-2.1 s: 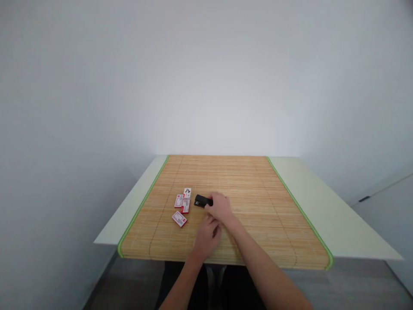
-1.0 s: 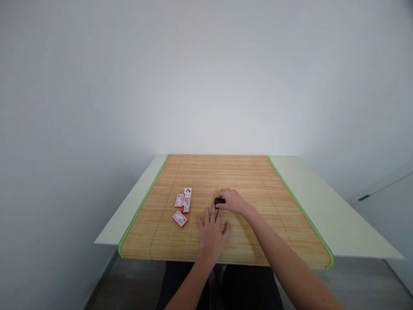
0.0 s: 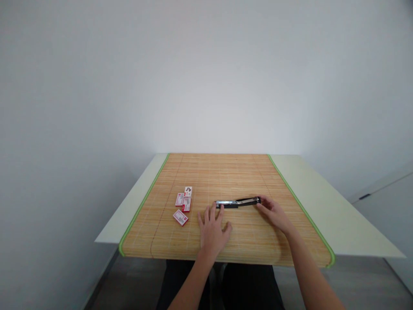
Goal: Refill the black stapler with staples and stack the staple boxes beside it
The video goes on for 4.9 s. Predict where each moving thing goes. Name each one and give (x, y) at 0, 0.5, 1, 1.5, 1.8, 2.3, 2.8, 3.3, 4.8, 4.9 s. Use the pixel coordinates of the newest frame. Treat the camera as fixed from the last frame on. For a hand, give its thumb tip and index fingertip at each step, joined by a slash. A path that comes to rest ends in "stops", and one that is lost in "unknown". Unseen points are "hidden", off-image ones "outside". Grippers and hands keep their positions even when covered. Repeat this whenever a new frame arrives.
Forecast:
red and white staple box: (187, 204) (187, 204) (195, 208) (231, 223) (231, 223) (233, 224) (235, 224) (223, 224) (233, 224) (233, 224)
strip of staples: hidden hidden hidden hidden hidden (225, 224) (225, 224) (226, 223) (243, 221) (243, 222)
left hand: (228, 223)/(225, 205) (212, 219)/(212, 207) (194, 216)/(190, 212) (225, 229)/(228, 219) (226, 230)/(228, 219) (220, 230)/(220, 221) stops
right hand: (259, 205)/(256, 198) (259, 210)/(264, 195) (264, 210)/(269, 196) (240, 229)/(240, 226) (239, 228)/(240, 225) (245, 230)/(242, 221) (248, 230)/(245, 221) (225, 226)/(226, 224) (246, 224)/(244, 223) (246, 224)/(244, 222)

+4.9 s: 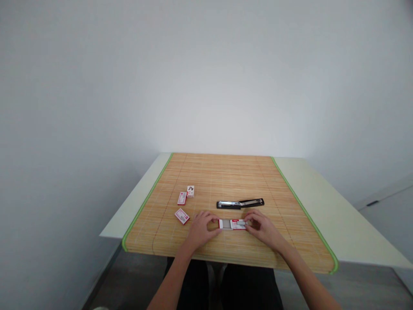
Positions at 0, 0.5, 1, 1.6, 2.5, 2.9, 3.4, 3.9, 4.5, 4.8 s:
black stapler: (241, 204) (241, 204) (241, 204) (241, 204) (239, 209) (239, 209) (239, 210) (238, 210) (238, 210) (228, 209)
strip of staples: (244, 223) hidden hidden (234, 221) (226, 209) (225, 209) (225, 209) (225, 209) (225, 209) hidden
left hand: (221, 231)/(220, 221) (224, 231)/(222, 221) (228, 230)/(225, 221) (222, 210)/(221, 200) (222, 215)/(223, 208) stops
right hand: (247, 226)/(245, 223) (245, 229)/(243, 223) (240, 228)/(237, 217) (236, 223)/(235, 221) (228, 211)/(226, 208) (228, 211)/(226, 209) (232, 214)/(231, 212) (239, 213)/(234, 203) (251, 207)/(249, 199) (228, 212)/(223, 205)

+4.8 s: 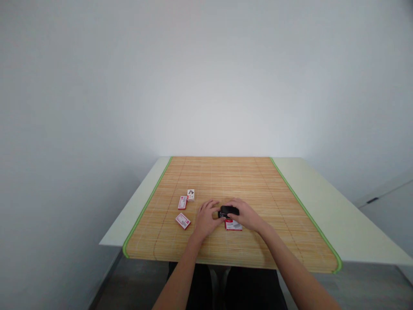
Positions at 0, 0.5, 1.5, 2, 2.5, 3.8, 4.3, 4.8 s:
black stapler: (229, 212) (231, 212) (237, 206) (239, 213) stops
red and white staple box: (234, 226) (234, 226) (223, 225) (223, 215) (229, 218) stops
red and white staple box: (183, 221) (183, 221) (183, 221) (183, 221) (183, 221) (205, 215) (202, 217) (208, 219)
left hand: (225, 218)/(225, 209) (220, 218)/(221, 207) (227, 236)/(221, 214) (225, 225)/(220, 209) (232, 228)/(227, 211) (206, 223)/(203, 207) (208, 218)/(197, 218) (210, 227)/(207, 213)
right hand: (230, 215)/(225, 208) (242, 215)/(239, 209) (246, 214)/(248, 212) (240, 229)/(244, 223) (239, 229)/(240, 220) (240, 229)/(241, 214) stops

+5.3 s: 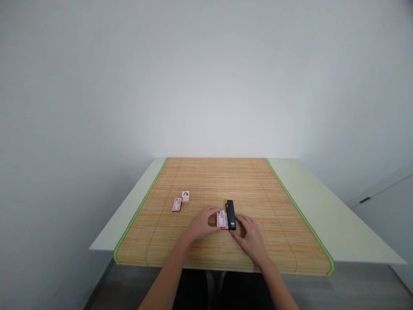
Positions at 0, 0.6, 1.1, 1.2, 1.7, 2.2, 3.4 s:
red and white staple box: (177, 205) (177, 205) (176, 204) (177, 205) (216, 214) (224, 218) (224, 218)
left hand: (223, 229)/(224, 211) (226, 230)/(226, 211) (177, 212)/(177, 196) (175, 213)/(178, 198) (215, 224)/(217, 207) (226, 230)/(226, 210) unknown

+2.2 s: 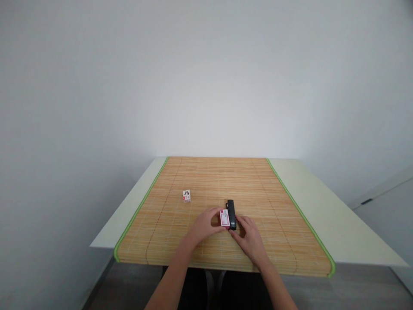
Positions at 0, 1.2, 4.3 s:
small white staple box: (187, 195) hidden (261, 203)
right hand: (233, 230)/(234, 216) (232, 230)/(233, 216) (282, 228)/(284, 212)

